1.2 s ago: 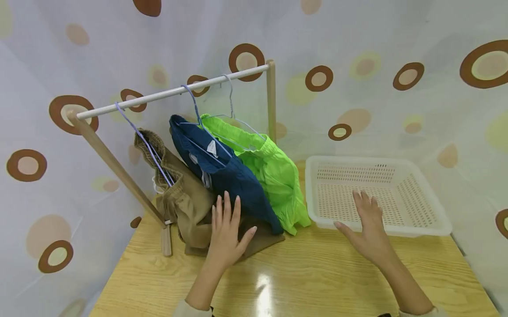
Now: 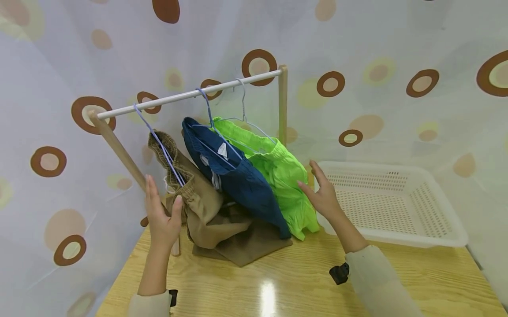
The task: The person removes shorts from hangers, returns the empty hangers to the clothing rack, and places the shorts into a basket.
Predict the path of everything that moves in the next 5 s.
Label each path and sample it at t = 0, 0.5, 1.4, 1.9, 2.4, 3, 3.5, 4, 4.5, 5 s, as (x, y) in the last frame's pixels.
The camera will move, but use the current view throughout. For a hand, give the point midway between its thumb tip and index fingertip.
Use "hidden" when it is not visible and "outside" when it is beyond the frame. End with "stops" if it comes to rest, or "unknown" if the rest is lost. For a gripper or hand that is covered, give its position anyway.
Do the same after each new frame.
neon green shorts: (280, 179) (280, 179) (280, 179) (279, 177) (279, 178) (279, 178) (279, 177) (280, 172) (282, 172) (294, 183)
white wire hanger: (245, 133) (245, 133) (245, 133) (245, 132) (244, 133) (245, 134) (244, 132) (251, 128) (254, 125) (267, 139)
left hand: (175, 184) (143, 173) (153, 173) stops
right hand: (309, 170) (306, 163) (301, 164) (294, 163) (294, 162) (296, 161) (298, 158) (306, 157) (312, 155) (329, 169)

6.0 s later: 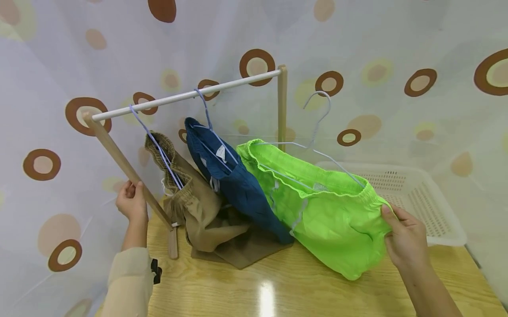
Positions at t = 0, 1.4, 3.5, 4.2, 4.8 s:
neon green shorts: (325, 214) (354, 243) (395, 269) (363, 275) (348, 274)
white wire hanger: (308, 166) (340, 200) (383, 227) (344, 238) (325, 237)
left hand: (148, 180) (217, 179) (289, 216) (284, 239) (274, 239)
right hand: (381, 203) (430, 230) (499, 245) (435, 242) (407, 233)

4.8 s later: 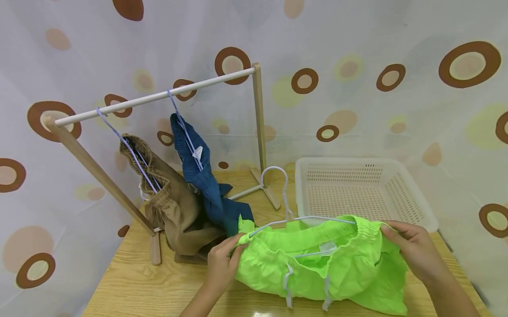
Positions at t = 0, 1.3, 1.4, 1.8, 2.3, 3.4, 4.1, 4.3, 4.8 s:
neon green shorts: (325, 267) (311, 266) (310, 268) (307, 272) (307, 275) (310, 276) (313, 276) (314, 275) (312, 271)
white wire hanger: (303, 232) (286, 216) (286, 215) (289, 217) (293, 218) (313, 233) (324, 235) (340, 234) (366, 221)
left hand: (254, 237) (233, 233) (235, 233) (241, 232) (247, 235) (262, 235) (258, 230) (255, 227) (254, 219)
right hand: (379, 224) (371, 229) (365, 234) (346, 246) (326, 257) (402, 223) (416, 233) (433, 237) (477, 242)

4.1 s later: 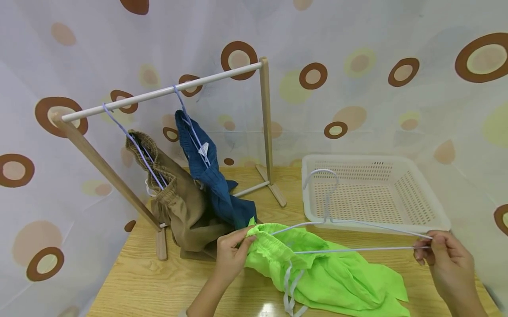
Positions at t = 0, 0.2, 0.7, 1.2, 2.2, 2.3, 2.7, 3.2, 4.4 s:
white wire hanger: (332, 234) (349, 233) (376, 221) (368, 195) (345, 189) (342, 187) (332, 185) (321, 182) (303, 163)
left hand: (264, 228) (261, 226) (260, 217) (278, 219) (287, 232) (284, 232) (275, 233) (236, 227) (142, 207)
right hand: (429, 234) (446, 239) (494, 245) (474, 229) (439, 222) (435, 222) (423, 219) (413, 216) (383, 208)

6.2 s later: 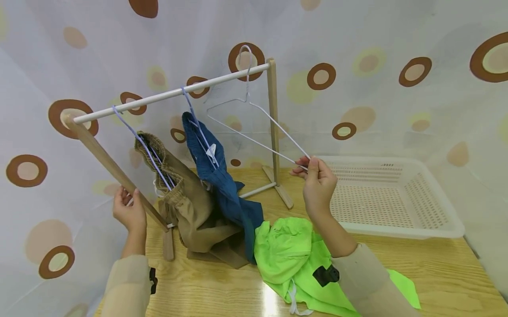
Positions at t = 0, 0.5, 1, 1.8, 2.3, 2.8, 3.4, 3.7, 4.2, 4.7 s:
white wire hanger: (249, 119) (245, 132) stops
left hand: (141, 185) (141, 186) (141, 186) (141, 186) (141, 187) (141, 186) (141, 186) (141, 187) (144, 197) (150, 209)
right hand: (309, 159) (301, 164) (300, 166) (328, 170) (301, 274) (311, 273) (310, 266) (308, 261) (308, 248) (311, 248)

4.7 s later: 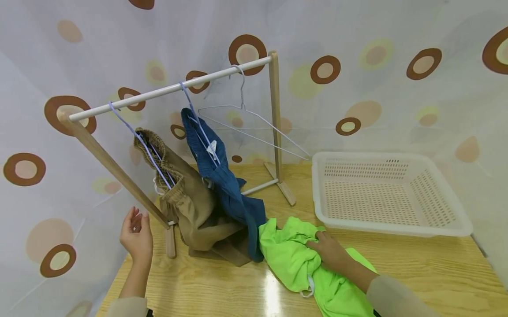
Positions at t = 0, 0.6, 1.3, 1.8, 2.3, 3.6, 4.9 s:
neon green shorts: (313, 268) (315, 270) (323, 276) (329, 276) (348, 273) (380, 161) (341, 194)
left hand: (150, 207) (178, 198) (267, 202) (293, 206) (299, 201) (315, 199) (323, 202)
right hand: (314, 246) (316, 248) (324, 252) (330, 248) (352, 245) (408, 161) (339, 193)

